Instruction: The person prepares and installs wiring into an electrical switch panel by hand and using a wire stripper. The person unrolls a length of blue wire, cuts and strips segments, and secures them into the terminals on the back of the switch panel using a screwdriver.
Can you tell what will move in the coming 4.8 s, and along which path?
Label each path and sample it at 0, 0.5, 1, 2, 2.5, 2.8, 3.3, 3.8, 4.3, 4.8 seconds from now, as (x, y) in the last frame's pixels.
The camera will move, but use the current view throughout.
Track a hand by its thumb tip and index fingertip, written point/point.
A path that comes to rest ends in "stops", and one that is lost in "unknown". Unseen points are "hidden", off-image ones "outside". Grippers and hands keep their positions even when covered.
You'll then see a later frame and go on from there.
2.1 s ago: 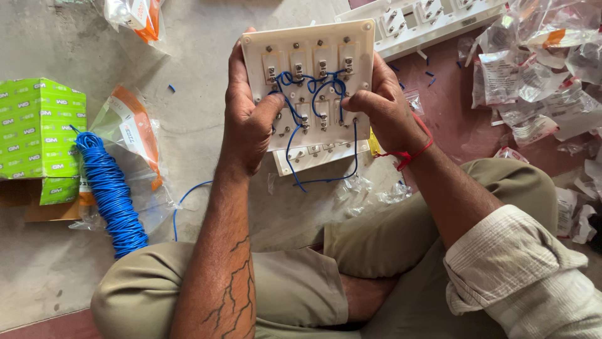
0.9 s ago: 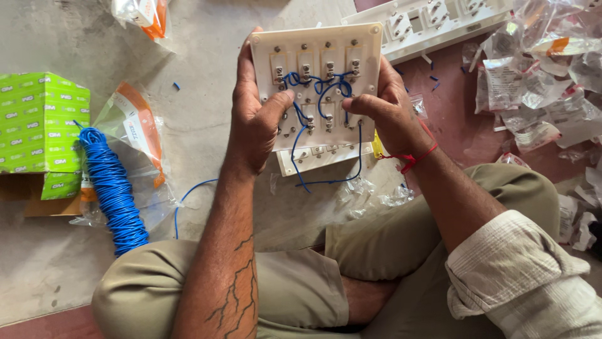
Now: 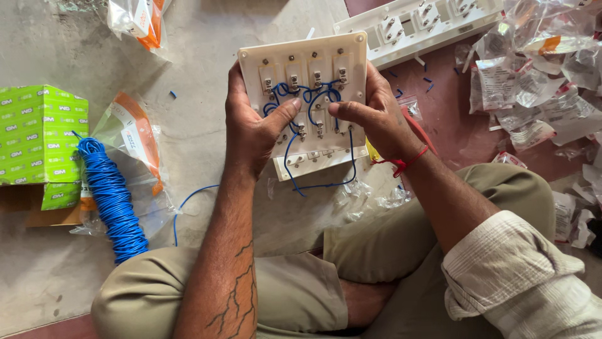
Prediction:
white switch panel with blue wiring: (305, 94) (304, 91) (301, 75) (303, 68) (308, 57) stops
left hand: (295, 104)/(262, 56) (283, 108)/(253, 59) (287, 123)/(246, 52) (286, 124)/(259, 45) (285, 109)/(255, 45) (286, 109)/(256, 42) (281, 110)/(254, 48) (279, 112)/(253, 48) (276, 116)/(252, 47) (281, 114)/(252, 48)
right hand: (334, 109)/(334, 61) (338, 106)/(335, 53) (344, 115)/(337, 51) (344, 114)/(346, 45) (346, 113)/(352, 39) stops

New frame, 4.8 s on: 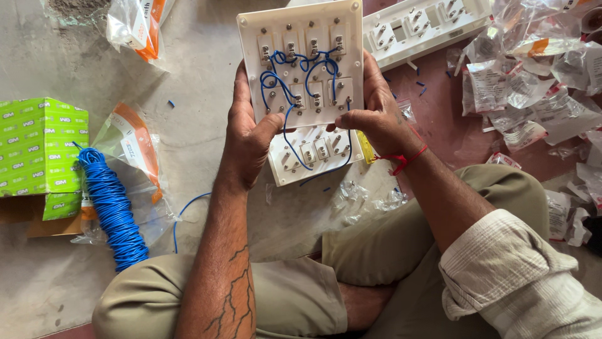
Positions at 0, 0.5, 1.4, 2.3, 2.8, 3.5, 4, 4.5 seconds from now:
left hand: (278, 120)/(249, 57) (295, 121)/(247, 55) (302, 123)/(250, 53) (288, 121)/(244, 56) (290, 120)/(246, 52) (291, 121)/(248, 49) (281, 123)/(241, 56) (279, 123)/(243, 53)

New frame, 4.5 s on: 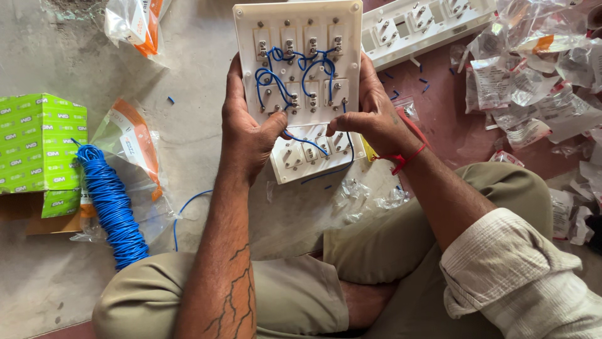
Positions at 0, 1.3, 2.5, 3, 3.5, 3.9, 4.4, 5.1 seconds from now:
left hand: (280, 120)/(243, 49) (273, 121)/(243, 48) (282, 119)/(243, 49) (283, 117)/(245, 49) (281, 117)/(240, 50) (292, 112)/(244, 52) stops

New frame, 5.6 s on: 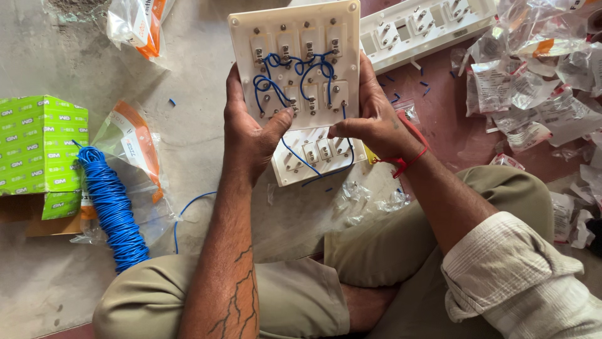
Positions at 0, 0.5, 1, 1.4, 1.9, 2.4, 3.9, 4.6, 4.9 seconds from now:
left hand: (289, 116)/(249, 56) (292, 115)/(257, 66) stops

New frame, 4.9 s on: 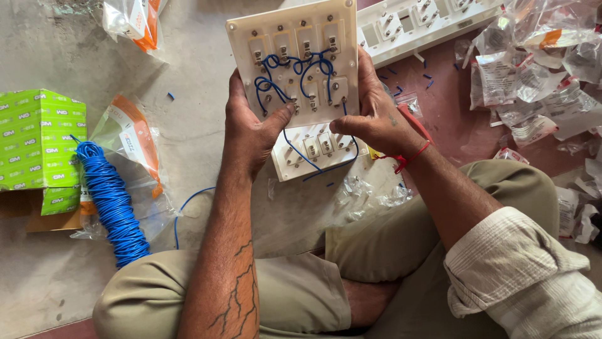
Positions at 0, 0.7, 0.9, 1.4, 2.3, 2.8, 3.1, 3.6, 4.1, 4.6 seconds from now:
right hand: (333, 127)/(341, 40) (333, 130)/(340, 43) (331, 130)/(339, 42) (331, 130)/(339, 42) (334, 127)/(341, 43) (330, 128)/(342, 42) (329, 126)/(341, 42) (328, 126)/(341, 44) (331, 123)/(345, 43) (336, 102)/(346, 42)

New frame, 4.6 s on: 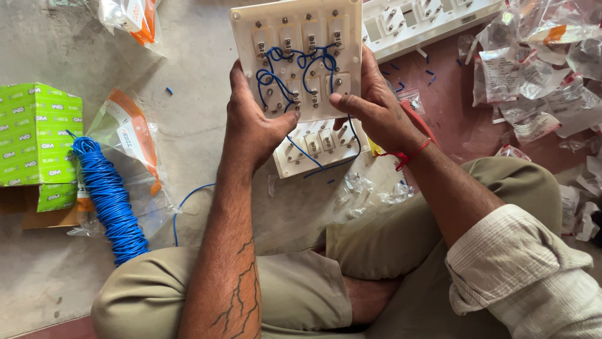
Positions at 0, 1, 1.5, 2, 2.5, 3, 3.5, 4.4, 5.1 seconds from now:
white switch panel with blue wiring: (299, 59) (297, 60) (302, 61) (297, 71) (261, 47) outside outside stops
left hand: (295, 112)/(250, 53) (299, 108)/(250, 54) (285, 113)/(245, 57) (289, 90)/(263, 70) (251, 60)/(249, 66) (207, 58)/(229, 57) (248, 53)/(244, 56) (281, 100)/(243, 82) (232, 168)/(227, 160)
right hand: (335, 99)/(345, 39) (330, 102)/(340, 41) (338, 104)/(345, 39) (333, 100)/(333, 49) (317, 87)/(332, 36) (324, 8)/(314, 19) outside (386, 113)/(398, 101) (388, 130)/(411, 87)

